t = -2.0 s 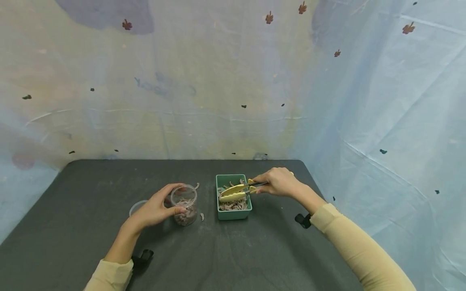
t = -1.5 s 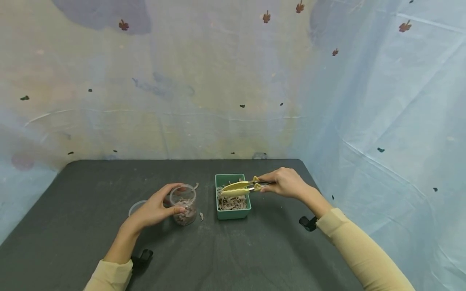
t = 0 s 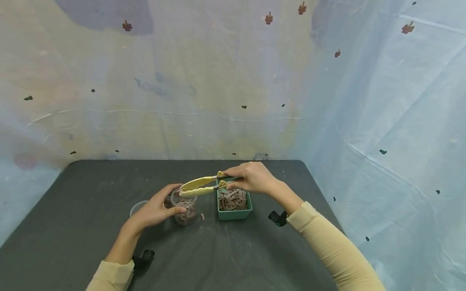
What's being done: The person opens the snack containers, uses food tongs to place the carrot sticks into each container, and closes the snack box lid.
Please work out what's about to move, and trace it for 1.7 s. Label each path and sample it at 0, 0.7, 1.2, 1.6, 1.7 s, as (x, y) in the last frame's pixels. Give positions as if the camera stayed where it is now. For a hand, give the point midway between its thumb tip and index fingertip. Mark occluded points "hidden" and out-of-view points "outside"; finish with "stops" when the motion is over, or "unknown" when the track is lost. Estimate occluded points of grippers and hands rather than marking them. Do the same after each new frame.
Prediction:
yellow-tipped food tongs: (222, 179) (243, 178) (258, 182) (255, 186) (254, 187)
right hand: (222, 183) (241, 181) (256, 184) (251, 187) (250, 188)

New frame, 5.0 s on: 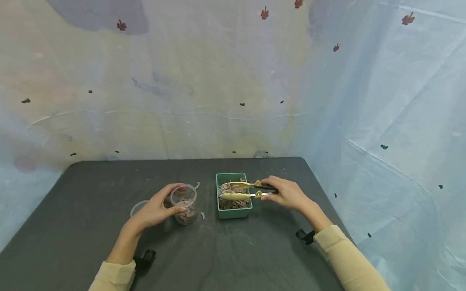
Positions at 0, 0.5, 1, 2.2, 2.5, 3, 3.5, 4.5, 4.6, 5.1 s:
yellow-tipped food tongs: (261, 189) (261, 188) (265, 183) (264, 180) (263, 178) (254, 174) (239, 173) (221, 182) stops
bunch of brownish snack sticks: (226, 189) (226, 187) (230, 180) (228, 175) (227, 173) (215, 172) (198, 173) (183, 186) stops
right hand: (258, 193) (259, 193) (263, 188) (262, 185) (261, 183) (252, 179) (237, 178) (219, 186) stops

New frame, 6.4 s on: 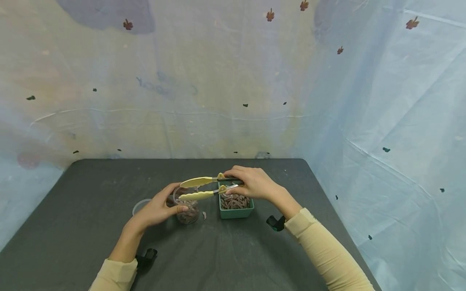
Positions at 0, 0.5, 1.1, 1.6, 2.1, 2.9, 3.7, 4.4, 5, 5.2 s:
yellow-tipped food tongs: (224, 183) (237, 177) (257, 178) (261, 181) (260, 185) (256, 187) (254, 187) (256, 187) (263, 186) (264, 187)
bunch of brownish snack sticks: hidden hidden hidden hidden hidden hidden (229, 199) (228, 197) (229, 190) (230, 189)
right hand: (221, 186) (235, 181) (254, 183) (260, 185) (259, 188) (254, 189) (253, 190) (255, 191) (262, 191) (263, 191)

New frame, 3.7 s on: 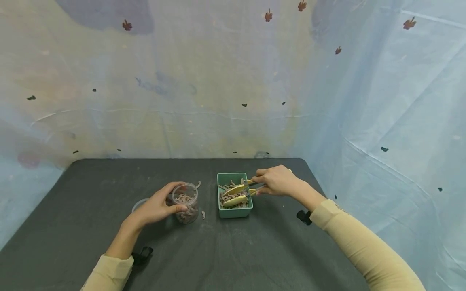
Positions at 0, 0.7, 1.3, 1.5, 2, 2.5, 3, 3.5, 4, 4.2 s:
yellow-tipped food tongs: (253, 187) (255, 187) (261, 186) (263, 186) (264, 185) (265, 181) (264, 177) (251, 171) (235, 171) (229, 173)
bunch of brownish snack sticks: (228, 198) (227, 196) (228, 190) (229, 188) (229, 187) (229, 181) (227, 176) (211, 173) (192, 176) (187, 181)
right hand: (252, 190) (254, 191) (261, 190) (262, 190) (263, 190) (265, 184) (263, 181) (250, 175) (233, 175) (228, 178)

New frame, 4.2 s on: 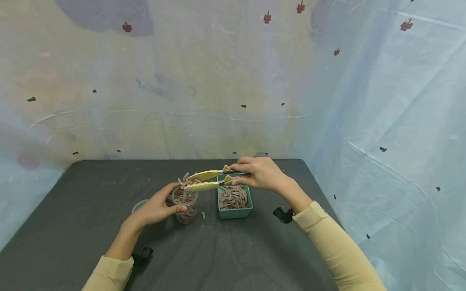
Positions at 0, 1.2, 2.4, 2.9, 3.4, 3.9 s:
yellow-tipped food tongs: (229, 174) (216, 177) (224, 169) (223, 173) (220, 179) (242, 170)
bunch of brownish snack sticks: (187, 182) (182, 193) (186, 196) stops
right hand: (228, 178) (215, 181) (222, 174) (222, 178) (219, 183) (240, 174)

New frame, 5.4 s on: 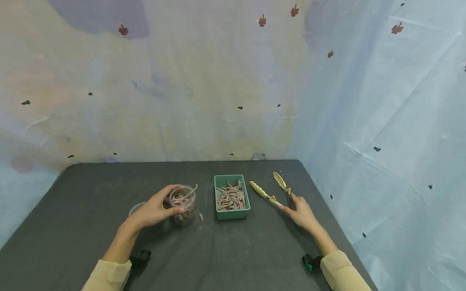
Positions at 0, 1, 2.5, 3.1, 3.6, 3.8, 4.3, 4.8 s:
clear round plastic lid: (139, 210) (139, 210) (141, 213) (142, 213) (140, 208) (140, 202) (149, 191) (176, 187)
left hand: (179, 199) (178, 196) (143, 213) (142, 215) (141, 209) (140, 203) (149, 192) (176, 190)
right hand: (283, 199) (278, 188) (186, 201) stops

